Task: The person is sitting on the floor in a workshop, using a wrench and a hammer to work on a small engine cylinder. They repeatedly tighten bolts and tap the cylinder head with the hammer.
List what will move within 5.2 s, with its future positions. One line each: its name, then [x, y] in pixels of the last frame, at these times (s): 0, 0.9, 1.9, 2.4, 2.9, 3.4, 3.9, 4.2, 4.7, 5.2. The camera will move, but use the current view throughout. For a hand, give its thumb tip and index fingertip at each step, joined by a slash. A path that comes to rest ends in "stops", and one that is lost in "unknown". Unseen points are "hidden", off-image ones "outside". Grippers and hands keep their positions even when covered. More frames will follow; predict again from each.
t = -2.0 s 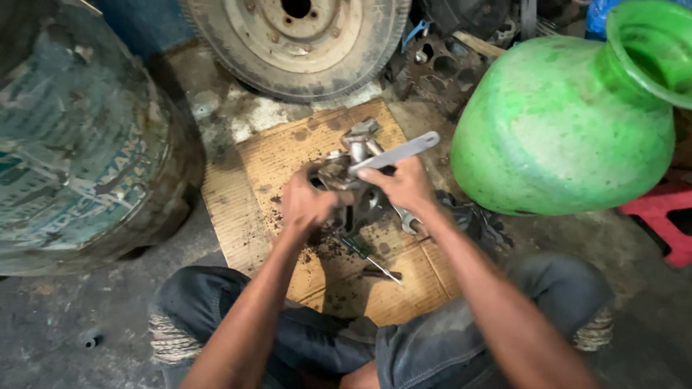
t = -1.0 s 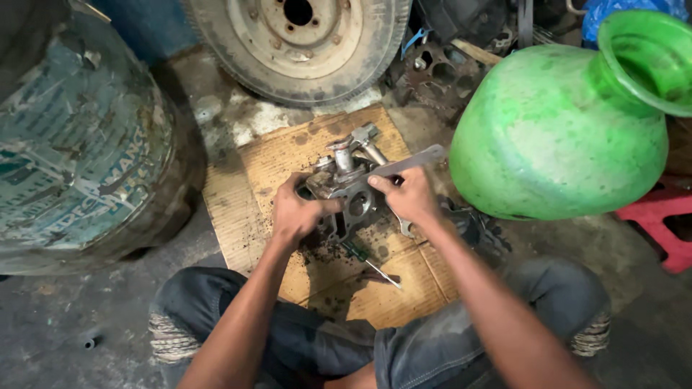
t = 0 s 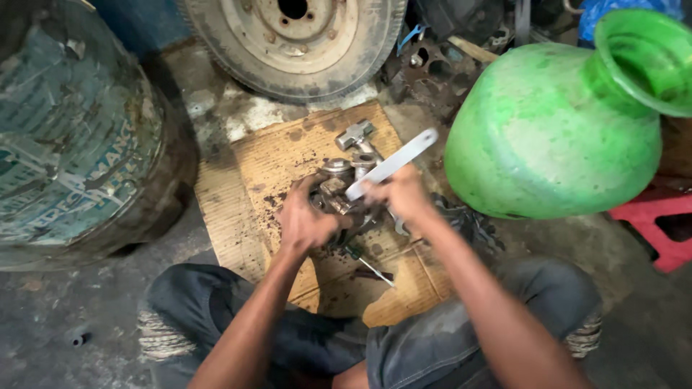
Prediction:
metal engine cylinder head: [341, 199] [344, 209] [350, 214] [329, 223] [329, 263] [319, 258] [331, 240] [332, 232] [328, 233] [333, 230]
flat steel scraper blade: [391, 164] [383, 185] [411, 150] [375, 164] [369, 167] [374, 171] [360, 160] [366, 163] [382, 144] [384, 150]
left hand: [346, 223]/[321, 178] [324, 221]/[348, 165] [342, 192]/[330, 197] [294, 197]/[312, 184] [328, 219]/[330, 195] [315, 189]/[327, 195] [338, 171]/[347, 174] [343, 166]/[352, 166] [334, 166]/[337, 175] [330, 165]/[340, 163]
right hand: [365, 187]/[365, 184] [359, 194]/[354, 193] [385, 166]/[387, 165] [355, 187]/[358, 179] [349, 191]/[349, 183] [355, 196]/[355, 188] [353, 187]/[346, 179] [360, 181]/[355, 175] [360, 173]/[357, 170] [363, 172]/[358, 168]

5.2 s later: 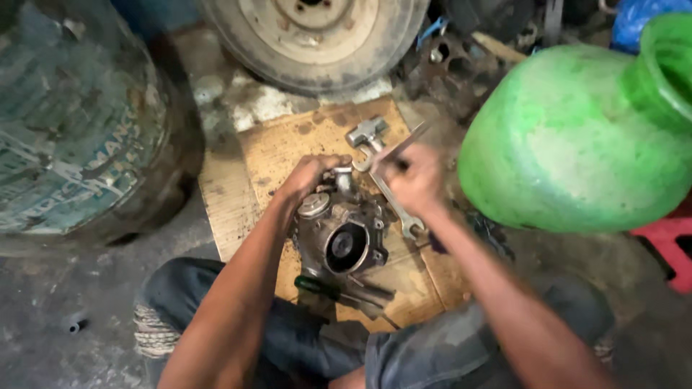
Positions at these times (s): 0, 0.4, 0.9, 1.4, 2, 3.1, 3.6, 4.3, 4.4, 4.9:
metal engine cylinder head: [339, 227] [341, 227] [340, 226] [344, 225] [348, 232] stops
flat steel scraper blade: [398, 148] [386, 147] [393, 137] [380, 142] [360, 157] [367, 156] [386, 136] [350, 163] [371, 154] [404, 152]
left hand: [340, 160]/[350, 157] [341, 161]/[348, 162] [341, 162]/[346, 166] [341, 159]/[351, 158] [343, 162]/[355, 163] [348, 164]/[357, 164] [349, 168]/[356, 166] [348, 168]/[359, 169] [346, 165]/[356, 165] [348, 169]/[364, 158]
right hand: [375, 170]/[370, 166] [371, 171]/[367, 165] [367, 176]/[371, 170] [366, 176]/[370, 167] [354, 165]/[359, 159] [360, 177]/[366, 172] [364, 162]/[370, 164] [361, 183]/[368, 179] [363, 178]/[368, 176] [385, 168]/[387, 160]

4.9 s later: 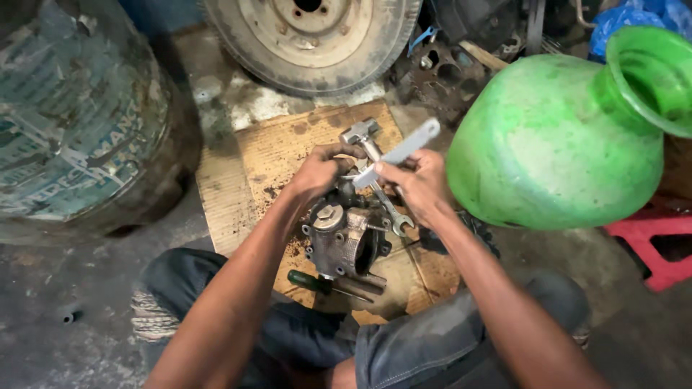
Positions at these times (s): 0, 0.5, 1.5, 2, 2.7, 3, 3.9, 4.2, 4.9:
metal engine cylinder head: [344, 232] [345, 230] [335, 236] [337, 240] [339, 246] [335, 242] [343, 227] stops
flat steel scraper blade: [397, 155] [395, 186] [356, 206] [359, 214] [340, 206] [359, 211] [355, 190] [363, 189] [384, 177]
left hand: [343, 171]/[359, 161] [353, 162]/[357, 165] [338, 163]/[348, 168] [342, 157]/[341, 181] [350, 162]/[345, 184] [336, 149]/[333, 166] [329, 141]/[334, 172] [330, 139]/[334, 176] [325, 142]/[331, 157]
right hand: [379, 168]/[381, 162] [393, 185]/[402, 172] [375, 209]/[378, 205] [383, 217]/[382, 216] [352, 221]/[349, 216] [374, 207]/[369, 197] [381, 193]/[376, 187] [387, 194]/[375, 191] [391, 187]/[386, 178]

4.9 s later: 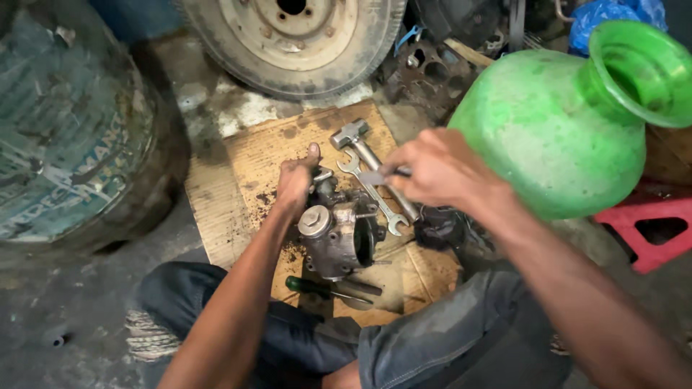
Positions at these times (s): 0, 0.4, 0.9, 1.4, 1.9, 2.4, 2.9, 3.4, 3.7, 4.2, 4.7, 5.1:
metal engine cylinder head: [337, 228] [335, 235] [323, 251] [312, 259] [314, 265] [314, 265] [314, 270] [318, 270] stops
flat steel scraper blade: [378, 176] [362, 197] [348, 229] [332, 246] [341, 251] [353, 246] [342, 258] [353, 255] [336, 265] stops
left hand: [317, 143]/[323, 158] [323, 150]/[326, 178] [328, 164]/[323, 185] [327, 174]/[320, 202] [323, 180]/[324, 206] [318, 181]/[323, 209] [316, 184]/[322, 212] [314, 183]/[320, 211] [309, 182]/[319, 212] stops
right hand: [386, 186]/[381, 177] [375, 199]/[367, 194] [362, 231]/[360, 227] [357, 255]/[353, 250] [351, 252]/[341, 244] [377, 281]/[357, 253] [345, 265]/[347, 262] [353, 263]/[356, 254] [329, 264]/[327, 254] [339, 258]/[340, 246] [336, 261]/[336, 253] [343, 269]/[346, 259]

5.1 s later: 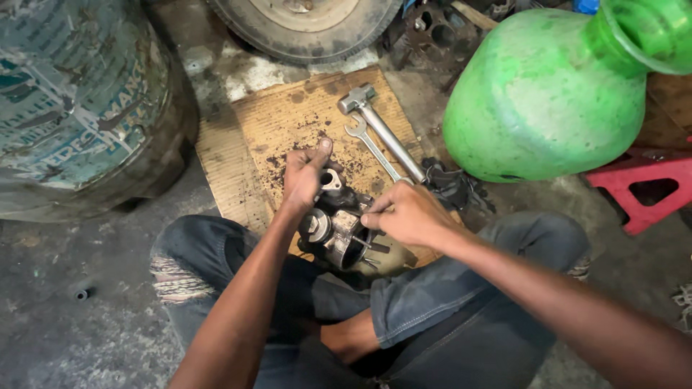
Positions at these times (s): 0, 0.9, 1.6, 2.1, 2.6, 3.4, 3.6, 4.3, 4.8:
flat steel scraper blade: [357, 214] [364, 198] [362, 205] [367, 214] [367, 208] [361, 213] [361, 208] [360, 210] [367, 215]
left hand: [329, 140]/[338, 169] [323, 140]/[335, 169] [332, 143]/[337, 174] [330, 143]/[331, 178] [339, 142]/[333, 179] [339, 145]/[344, 177] [334, 145]/[341, 173] [342, 147]/[347, 178] [343, 147]/[342, 182]
right hand: [364, 221]/[366, 214] [399, 218]/[372, 185] [364, 215]/[381, 228] [378, 223]/[371, 211] [371, 210]/[371, 207] [371, 215]/[372, 211] [377, 208]/[376, 209] [373, 209]/[371, 207] [375, 219]/[377, 211]

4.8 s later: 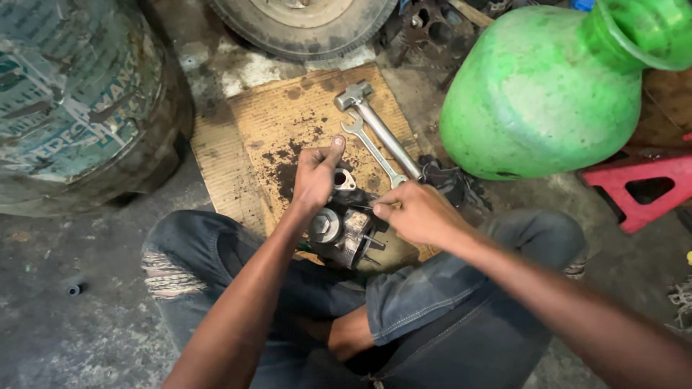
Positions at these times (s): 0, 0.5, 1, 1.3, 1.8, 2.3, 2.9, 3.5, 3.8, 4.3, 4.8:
flat steel scraper blade: [365, 207] [367, 205] [359, 211] [361, 204] [364, 208] [372, 206] [362, 211] [361, 224] [346, 213] [352, 215] [364, 224]
left hand: [341, 140]/[340, 175] [334, 137]/[342, 167] [330, 139]/[339, 169] [338, 141]/[343, 169] [346, 141]/[336, 178] [332, 139]/[344, 172] [339, 138]/[339, 174] [354, 165]/[352, 170] [344, 168]/[343, 161] [350, 169]/[342, 164] [356, 169]/[345, 174]
right hand: [374, 211]/[375, 204] [385, 201]/[378, 207] [373, 214]/[369, 209] [371, 203]/[372, 200] [382, 211]/[380, 212] [387, 205]/[383, 213] [371, 211]/[369, 206] [371, 224]/[370, 215] [353, 219]/[352, 214] [370, 232]/[362, 216] [392, 245]/[371, 214]

